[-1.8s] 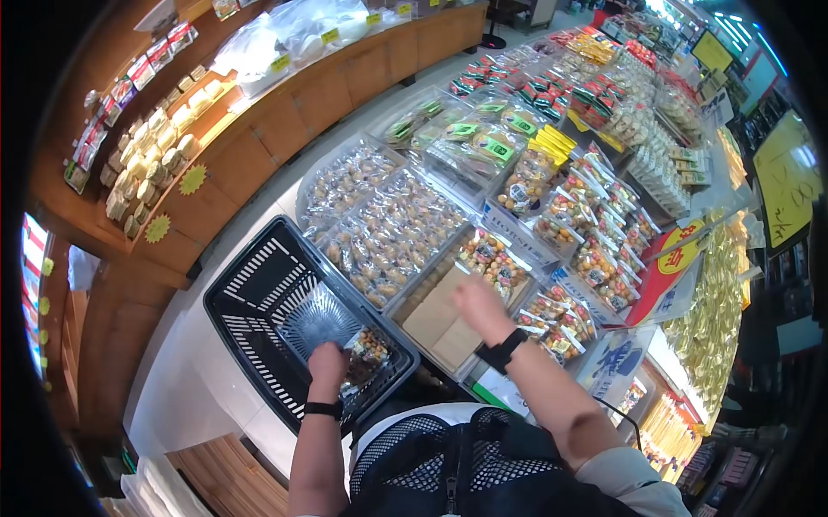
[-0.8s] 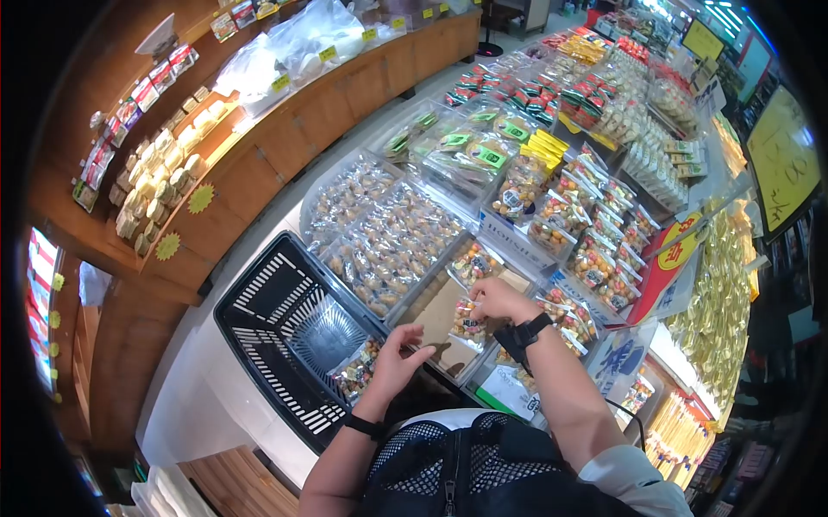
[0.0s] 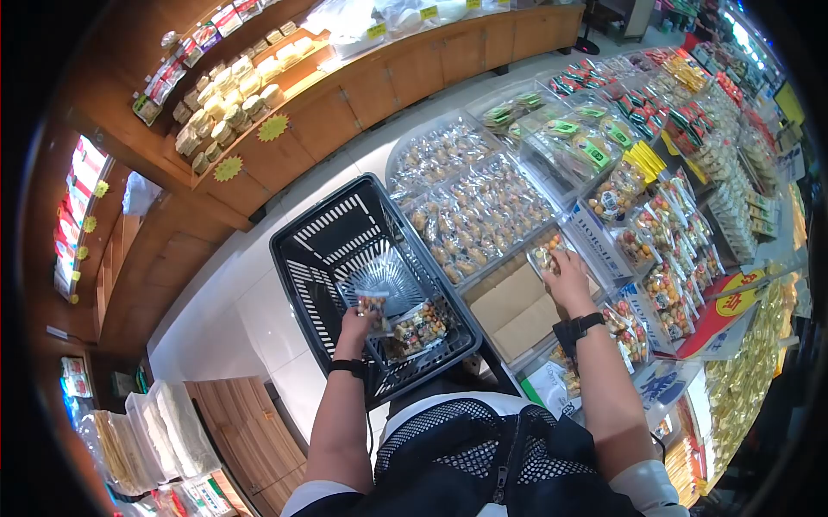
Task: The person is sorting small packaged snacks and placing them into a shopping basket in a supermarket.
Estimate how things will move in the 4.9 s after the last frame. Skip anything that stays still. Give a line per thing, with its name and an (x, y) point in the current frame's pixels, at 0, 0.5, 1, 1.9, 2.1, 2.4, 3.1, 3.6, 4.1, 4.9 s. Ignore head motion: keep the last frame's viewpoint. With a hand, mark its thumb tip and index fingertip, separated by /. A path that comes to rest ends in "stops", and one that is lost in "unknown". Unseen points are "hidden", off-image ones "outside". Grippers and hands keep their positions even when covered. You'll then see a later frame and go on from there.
clear packet of colorful snacks: (373, 310) (400, 336) (415, 337) hidden hidden hidden hidden hidden hidden hidden
clear packet of colorful snacks: (547, 255) (540, 292) (523, 299) (427, 325) stops
clear packet of colorful snacks: (634, 248) (634, 248) (634, 248) (634, 248) (634, 248) (630, 235) (562, 248) (412, 280) (409, 295) (403, 286)
left hand: (377, 315)/(366, 313) (389, 353)/(379, 340) (442, 299)/(435, 277) (413, 337)/(403, 329) (409, 333)/(396, 321) (402, 321)/(395, 309) (467, 298)/(462, 275) (410, 282)/(412, 272) (407, 293)/(407, 296) (443, 303)/(446, 296)
right hand: (543, 276)/(552, 258) (534, 289)/(545, 267) (538, 272)/(537, 272) (473, 336)/(476, 319) (491, 318)/(496, 304) (635, 241)/(647, 225) (597, 252)/(600, 232) (477, 329)/(480, 304) (472, 346)/(464, 334) (659, 241)/(664, 238)

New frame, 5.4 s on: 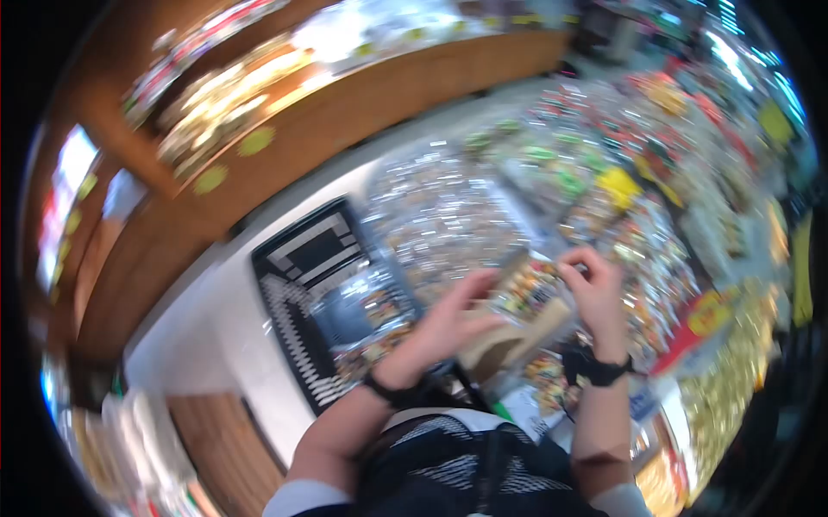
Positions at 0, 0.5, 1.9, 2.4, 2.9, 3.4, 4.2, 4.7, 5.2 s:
clear packet of colorful snacks: (527, 288) (338, 306) hidden hidden hidden hidden hidden hidden hidden
clear packet of colorful snacks: hidden hidden (490, 289) (330, 304) (372, 307) (364, 314) stops
snack packet with round label: (581, 222) (581, 222) (581, 222) (581, 222) (586, 229) (487, 291) hidden hidden hidden
snack packet with round label: hidden hidden hidden hidden hidden (602, 212) (585, 214) (563, 230) (443, 300)
left hand: (502, 321)/(496, 275) (346, 302)/(334, 298) (487, 298)/(485, 269) (337, 305)/(330, 302) (367, 310)/(354, 302) (476, 297)/(479, 273) (323, 325)/(312, 316) (330, 297)/(316, 287) (451, 309)/(449, 280)
right hand: (564, 270)/(563, 266) (506, 283)/(507, 277) (520, 275)/(519, 265) (591, 229)/(604, 214) (598, 230)/(600, 231) (512, 269)/(511, 269) (603, 223)/(607, 215) (587, 235)/(585, 234) (498, 286)/(497, 280)

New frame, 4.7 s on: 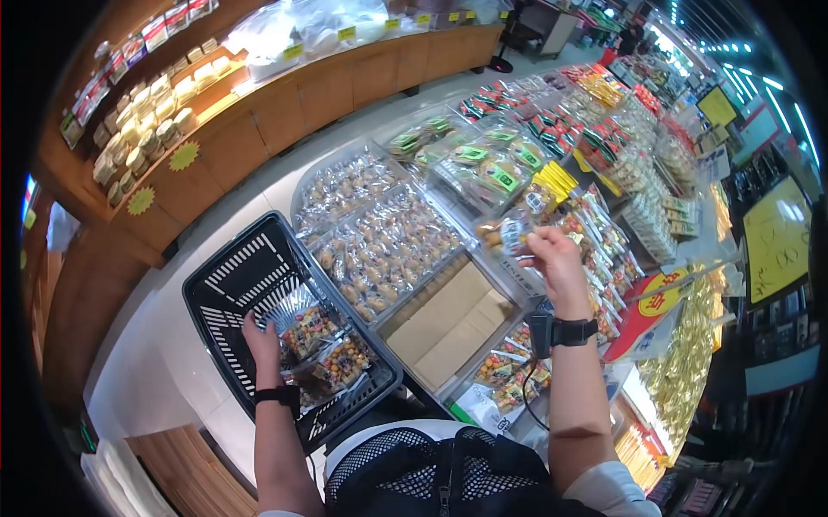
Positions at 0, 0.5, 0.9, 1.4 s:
snack packet with round label: (506, 237) (389, 325) (261, 329) (271, 331)
left hand: (271, 321)/(254, 311) (397, 328)/(390, 297) (271, 335)/(258, 331) (277, 350)/(260, 340)
right hand: (529, 236)/(527, 235) (443, 299)/(441, 292) (462, 286)/(458, 277) (548, 248)/(556, 235)

